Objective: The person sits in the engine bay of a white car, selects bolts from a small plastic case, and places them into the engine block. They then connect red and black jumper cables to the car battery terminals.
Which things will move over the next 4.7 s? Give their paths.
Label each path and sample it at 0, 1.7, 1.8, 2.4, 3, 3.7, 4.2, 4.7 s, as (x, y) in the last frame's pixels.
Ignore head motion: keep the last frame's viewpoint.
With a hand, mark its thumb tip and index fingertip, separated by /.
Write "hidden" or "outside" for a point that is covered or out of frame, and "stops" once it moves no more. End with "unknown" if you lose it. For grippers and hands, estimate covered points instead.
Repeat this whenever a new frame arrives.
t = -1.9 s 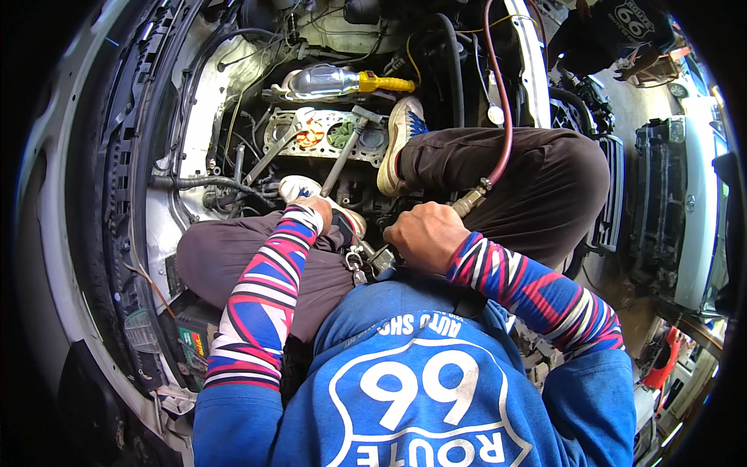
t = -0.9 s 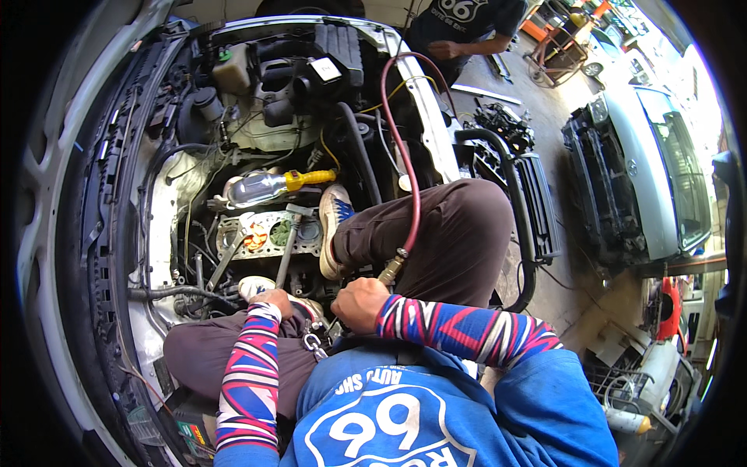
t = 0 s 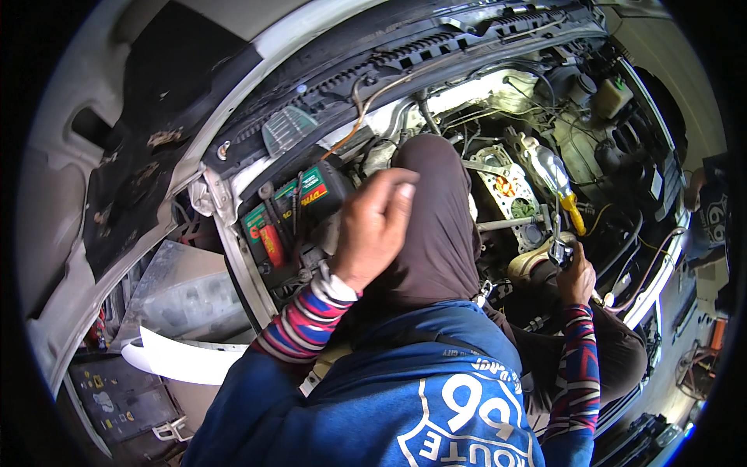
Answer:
red plastic bit case with yellow label: (271, 244) (266, 239) (265, 238) (362, 231) (557, 293) (567, 294) (559, 303) (574, 274)
air angle die grinder on red hose: (565, 257) (554, 277) (554, 277) (544, 266) (549, 277) stops
left hand: (404, 187)/(409, 180) (277, 229)/(260, 222) (279, 234)/(257, 227) (384, 241)/(379, 193) (519, 301)/(530, 275) (530, 284)/(534, 256) (541, 305)/(543, 279) (530, 239)/(540, 223)
right hand: (573, 265)/(574, 245) (547, 294)/(554, 271) (548, 294)/(555, 271) (543, 263)/(544, 246) (560, 300)/(547, 282) (555, 298)/(537, 274) (495, 330)/(511, 266) (491, 340)/(497, 292)

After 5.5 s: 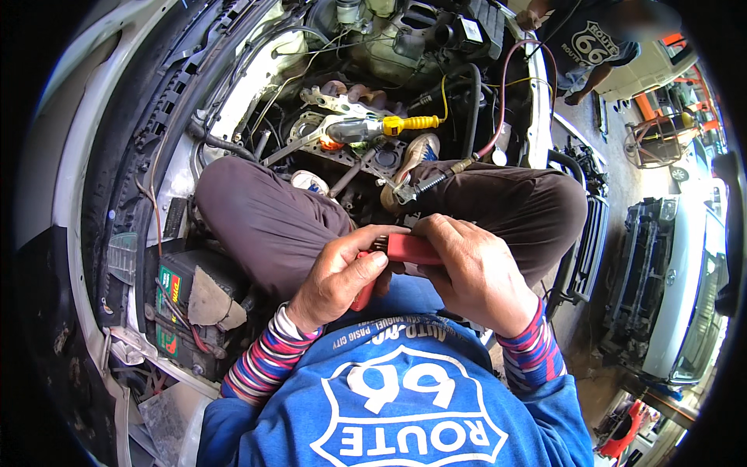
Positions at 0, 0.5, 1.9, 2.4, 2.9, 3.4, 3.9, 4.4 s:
red plastic bit case with yellow label: (364, 284) (357, 270) (346, 246) (427, 126) (502, 104) (494, 111) (402, 193) (415, 209)
red plastic inner half of bit case: (412, 249) (411, 263) hidden hidden hidden hidden (409, 211) hidden
drill bit: hidden (391, 251) (388, 209) (467, 100) (526, 84) hidden hidden hidden
left hand: (386, 255)/(406, 237) (384, 256)/(395, 239) (353, 184)/(359, 195) (446, 90)/(448, 87) (516, 73)/(512, 74) (503, 71)/(505, 76) (411, 188)/(408, 170) (419, 213)/(423, 181)
right hand: (431, 267)/(428, 236) (401, 281)/(409, 250) (422, 249)/(414, 263) (421, 227)/(413, 238) (397, 239)/(396, 243) (403, 236)/(398, 235) (411, 222)/(396, 221) (411, 228)/(398, 221)

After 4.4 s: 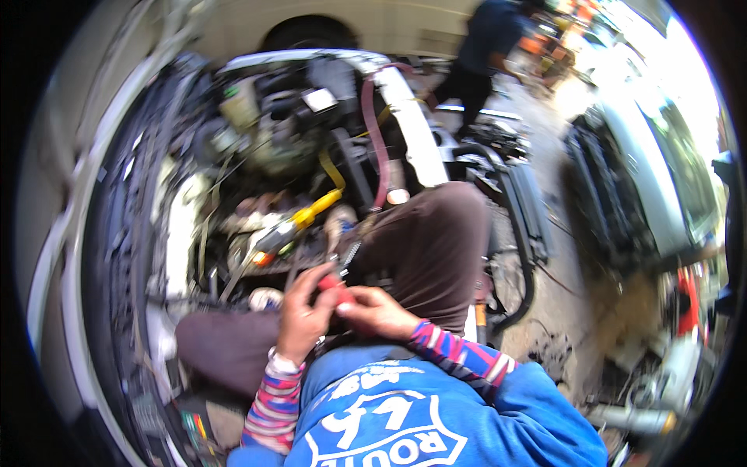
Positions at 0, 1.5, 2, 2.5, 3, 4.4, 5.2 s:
red plastic bit case with yellow label: (334, 291) hidden (206, 442) hidden hidden (196, 405) (337, 306)
left hand: (336, 294)/(328, 266) (225, 449)/(190, 439) (183, 437)/(178, 433) (203, 440)/(194, 439) (203, 435)/(201, 439) (190, 419)/(188, 409) (287, 312)/(283, 300)
right hand: (338, 306)/(330, 304) (349, 237)/(352, 226) (293, 277)/(264, 271) (297, 448)/(285, 452) (275, 465)/(263, 464) (314, 323)/(310, 309) (333, 329)/(336, 304)

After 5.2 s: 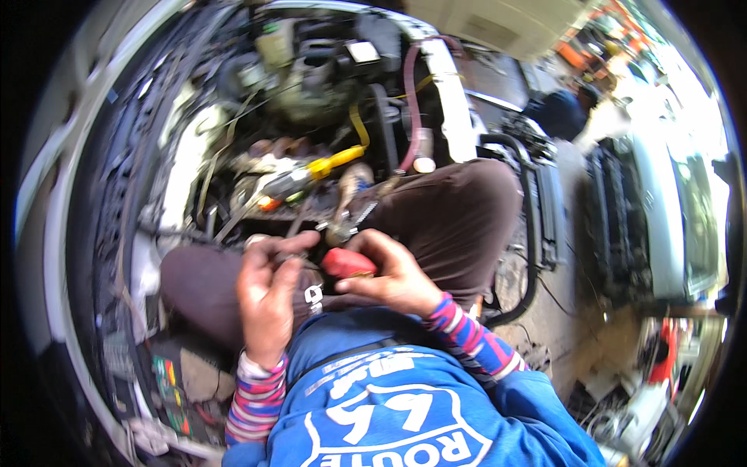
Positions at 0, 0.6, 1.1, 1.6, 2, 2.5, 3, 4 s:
red plastic bit case with yellow label: (348, 264) (339, 260) (319, 264) (324, 248) (340, 245) (335, 243) (329, 242) (333, 274)
left hand: (293, 260)/(290, 246) (340, 211)/(334, 193) (301, 209)/(307, 204) (324, 215)/(326, 215) (323, 222)/(321, 205) (326, 253)/(328, 234) (308, 224)/(329, 211) (344, 242)/(340, 214)
right hand: (339, 289)/(346, 261) (330, 269)/(327, 249) (315, 282)/(312, 253) (310, 275)/(306, 260) (333, 254)/(329, 246) (328, 282)/(330, 252) (332, 272)/(340, 248) (326, 307)/(312, 273)

